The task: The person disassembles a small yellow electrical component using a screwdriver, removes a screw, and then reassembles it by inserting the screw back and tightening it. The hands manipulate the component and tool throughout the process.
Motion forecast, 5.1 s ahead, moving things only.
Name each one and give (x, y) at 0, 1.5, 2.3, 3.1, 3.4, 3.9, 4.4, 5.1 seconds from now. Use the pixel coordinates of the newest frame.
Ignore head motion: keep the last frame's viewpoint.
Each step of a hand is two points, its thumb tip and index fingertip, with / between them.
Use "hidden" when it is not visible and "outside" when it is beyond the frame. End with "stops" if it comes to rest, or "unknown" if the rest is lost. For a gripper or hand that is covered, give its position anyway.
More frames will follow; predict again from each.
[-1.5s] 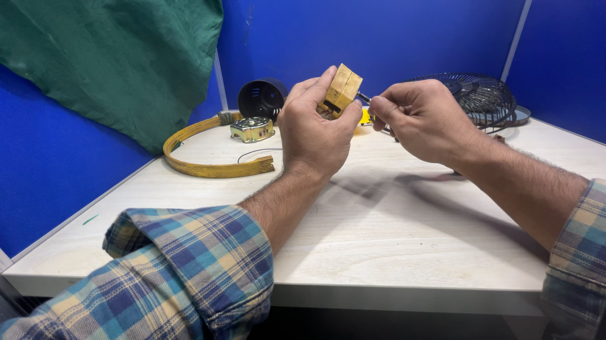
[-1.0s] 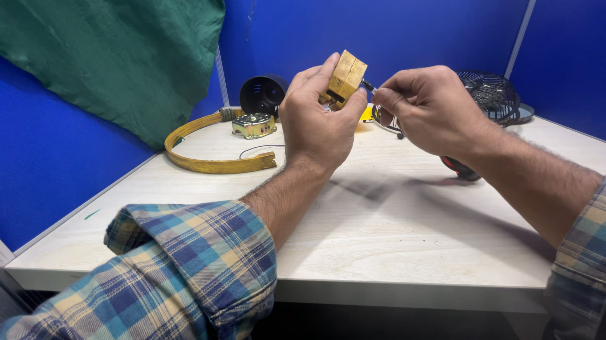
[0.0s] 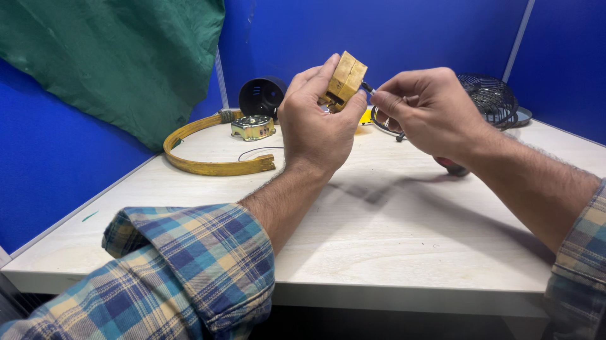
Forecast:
yellow block component with black knob: (345, 80) (344, 82) (342, 82) (353, 78) (355, 94) (374, 93) (372, 90) (364, 131)
red and black screwdriver: (432, 146) (429, 146) (452, 146) (451, 159) (453, 145) (443, 146) (446, 147) (446, 181)
left hand: (358, 91)/(335, 58) (358, 93)/(335, 59) (358, 94)/(333, 61) (360, 93)/(347, 54) (347, 86)/(345, 83) (362, 87)/(349, 71) (384, 105)/(364, 85) (364, 141)/(356, 126)
right hand: (374, 99)/(373, 105) (374, 110)/(384, 113) (385, 107)/(381, 110) (379, 85)/(378, 113) (382, 87)/(390, 110) (375, 89)/(371, 103) (379, 84)/(374, 101) (394, 150)/(406, 144)

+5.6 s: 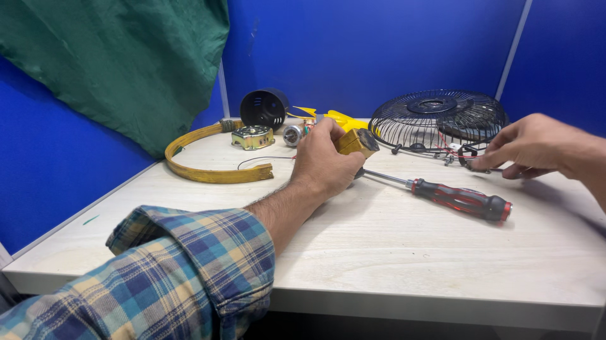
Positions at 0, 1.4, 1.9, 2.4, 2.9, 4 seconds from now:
yellow block component with black knob: (356, 144) (372, 151) (382, 157) (395, 158) (396, 164) (392, 166)
small dark metal plate: (480, 168) (441, 124) (414, 119) (403, 123) (401, 136) (400, 141)
left hand: (351, 159)/(344, 139) (367, 170)/(361, 143) (379, 156)/(377, 139) (394, 159)/(382, 123) (396, 162)/(388, 115) (389, 131)/(397, 134)
right hand: (479, 166)/(494, 160) (448, 129)/(446, 126) (434, 126)/(432, 126) (428, 131)/(421, 131) (425, 141)/(417, 139) (421, 142)/(401, 136)

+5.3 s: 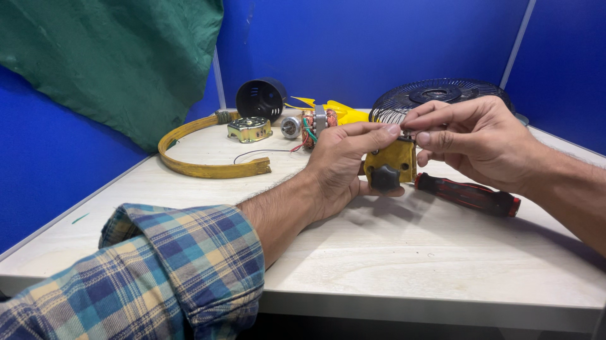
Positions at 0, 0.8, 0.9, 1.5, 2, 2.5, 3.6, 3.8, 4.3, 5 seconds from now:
yellow block component with black knob: (392, 161) (390, 160) (390, 161) (379, 158) (351, 149) (343, 156) (313, 132) (314, 132) (314, 133) (318, 136)
red and black screwdriver: (443, 187) (443, 187) (443, 187) (443, 187) (451, 169) (438, 147) (420, 128) (420, 130) (419, 132) (420, 126)
small dark metal plate: (403, 135) (401, 133) (401, 134) (391, 136) (348, 127) (340, 133) (317, 128) (317, 128) (318, 129) (322, 133)
left hand: (393, 124)/(403, 134) (388, 123)/(397, 134) (390, 122)/(398, 134) (380, 129)/(388, 124) (364, 140)/(358, 122) (358, 150)/(356, 134) (328, 143)/(328, 126) stops
right hand: (428, 141)/(411, 131) (424, 138)/(405, 128) (424, 138)/(407, 131) (419, 132)/(404, 115) (441, 172)/(437, 159) (442, 133)/(429, 135) (447, 128)/(444, 118) (446, 131)/(444, 120) (444, 135)/(440, 126) (453, 107)/(447, 109)

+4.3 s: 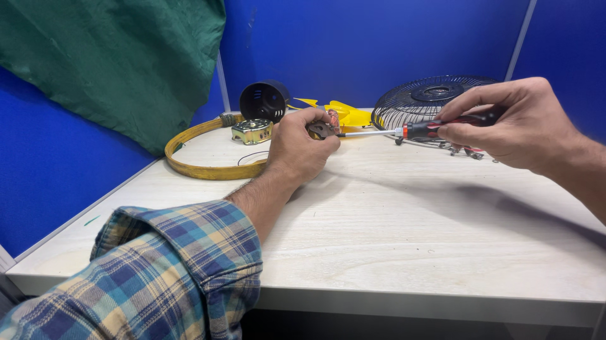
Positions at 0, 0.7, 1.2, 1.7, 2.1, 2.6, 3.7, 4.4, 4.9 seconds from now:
red and black screwdriver: (421, 129) (423, 123) (414, 122) (412, 126) (413, 132) (406, 130) (403, 139) stops
left hand: (333, 142)/(333, 128) (333, 144)/(333, 129) (330, 142)/(325, 123) (332, 142)/(326, 128) (330, 142)/(326, 126) (328, 142)/(322, 131) (326, 150)/(320, 123) (334, 155)/(324, 128) (331, 149)/(326, 120)
right hand: (446, 131)/(442, 123) (455, 103)/(450, 105) (452, 108)/(445, 113) (452, 118)/(442, 110) (445, 109)/(431, 129) (439, 123)/(429, 125) (419, 150)/(420, 133) (419, 158)/(428, 147) (417, 154)/(424, 141)

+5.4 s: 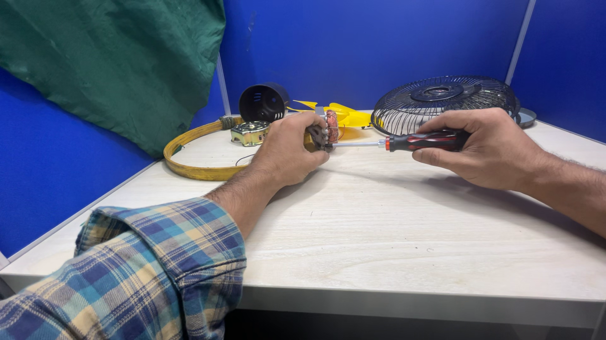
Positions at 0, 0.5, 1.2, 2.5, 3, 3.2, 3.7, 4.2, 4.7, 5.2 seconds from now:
red and black screwdriver: (403, 143) (401, 143) (400, 153) (397, 157) (400, 151) (401, 156) (398, 150) (396, 155) (395, 148) (392, 146)
small dark metal plate: (318, 136) (318, 142) (318, 144) (317, 148) (321, 146) (323, 145) (321, 145) (320, 144) (319, 144) (315, 143)
left hand: (323, 156)/(323, 131) (321, 163)/(322, 139) (322, 162)/(320, 144) (319, 162)/(318, 141) (322, 157)/(321, 139) (321, 159)/(322, 138) (321, 160)/(319, 141) stops
right hand: (419, 156)/(426, 141) (418, 154)/(413, 132) (406, 174)/(396, 133) (406, 167)/(406, 156) (414, 167)/(414, 152) (414, 161)/(411, 156) (411, 164)/(400, 140) (416, 176)/(411, 155) (412, 156)/(413, 149) (408, 158)/(406, 137)

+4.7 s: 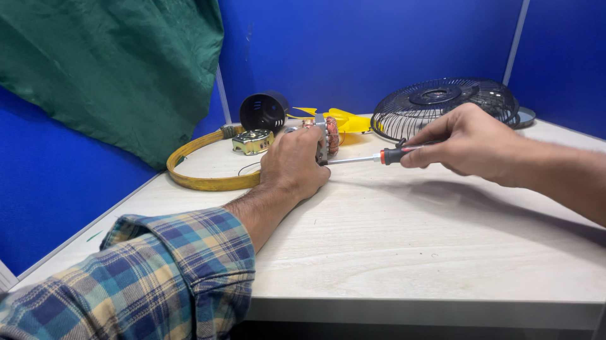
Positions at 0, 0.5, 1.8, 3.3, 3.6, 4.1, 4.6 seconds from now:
yellow block component with black knob: hidden (313, 153) (313, 129) (325, 153) (334, 155) (335, 159) (340, 159)
red and black screwdriver: (395, 155) (391, 154) (405, 146) (415, 147) (377, 142) (373, 146) (377, 144)
small dark metal plate: (320, 153) (316, 152) (328, 128) (338, 154) (350, 157) (354, 165) (358, 166)
left hand: (321, 169)/(317, 151) (320, 169)/(316, 149) (328, 130)/(319, 111) (343, 166)/(335, 154) (361, 172)/(348, 152) (343, 187)/(345, 146) (348, 187)/(350, 146)
right hand: (412, 163)/(412, 156) (408, 165)/(404, 145) (412, 164)/(412, 145) (406, 162)/(407, 165) (353, 150)/(358, 160) (359, 165)/(359, 158) (362, 153)/(358, 153)

